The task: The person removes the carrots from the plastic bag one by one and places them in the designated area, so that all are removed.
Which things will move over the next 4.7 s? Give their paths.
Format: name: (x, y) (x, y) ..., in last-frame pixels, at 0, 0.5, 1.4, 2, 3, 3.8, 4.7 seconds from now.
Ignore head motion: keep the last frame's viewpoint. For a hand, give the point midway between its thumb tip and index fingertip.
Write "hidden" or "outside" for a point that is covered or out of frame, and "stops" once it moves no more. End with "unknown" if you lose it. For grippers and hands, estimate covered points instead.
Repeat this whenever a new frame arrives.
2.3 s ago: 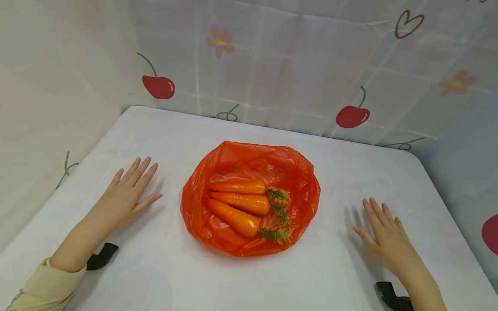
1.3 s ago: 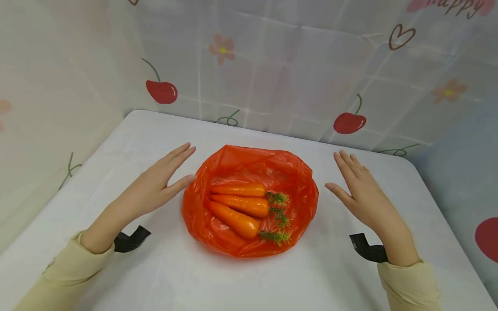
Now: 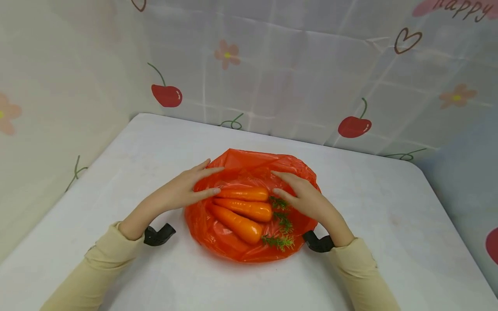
orange carrot with green top: (245, 194) (245, 194) (246, 192) (270, 178) (362, 159) (350, 182) (344, 185)
right hand: (274, 183) (265, 193) (264, 193) (292, 175) (380, 164) (369, 181) (364, 182)

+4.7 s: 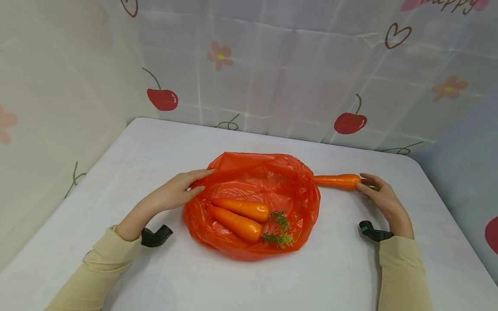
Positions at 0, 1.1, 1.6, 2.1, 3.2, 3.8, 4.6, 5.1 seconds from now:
orange carrot with green top: (244, 209) (244, 209) (244, 209) (245, 208) (250, 199) (261, 189) (318, 166) (355, 174)
right hand: (361, 178) (315, 163) (261, 200) (256, 212) (263, 202) (276, 192) (341, 169) (374, 178)

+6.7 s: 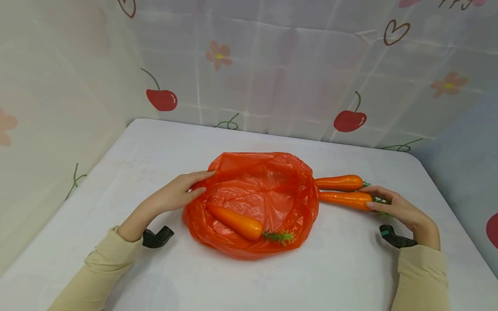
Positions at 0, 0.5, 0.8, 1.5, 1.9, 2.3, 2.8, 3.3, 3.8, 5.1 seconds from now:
right hand: (366, 198) (367, 195) (369, 195) (392, 185) (417, 171) (393, 154) (333, 161) (291, 180) (265, 200) (248, 226)

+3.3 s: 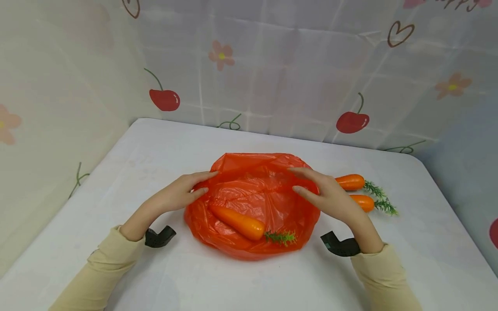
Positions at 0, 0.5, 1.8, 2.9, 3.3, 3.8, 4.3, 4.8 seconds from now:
orange carrot with green top: (240, 223) (240, 223) (241, 222) (246, 213) (253, 207) (263, 197) (287, 189) (342, 192)
right hand: (293, 181) (267, 201) (249, 227) (258, 214) (265, 206) (278, 194) (307, 187) (365, 192)

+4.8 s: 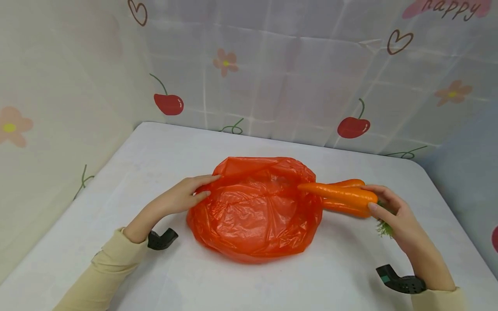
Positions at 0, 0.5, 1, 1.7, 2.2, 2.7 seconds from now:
orange carrot with green top: (343, 195) (372, 208) (365, 220) (357, 225) (355, 221) (354, 221)
right hand: (366, 196) (395, 211) (389, 221) (376, 221) stops

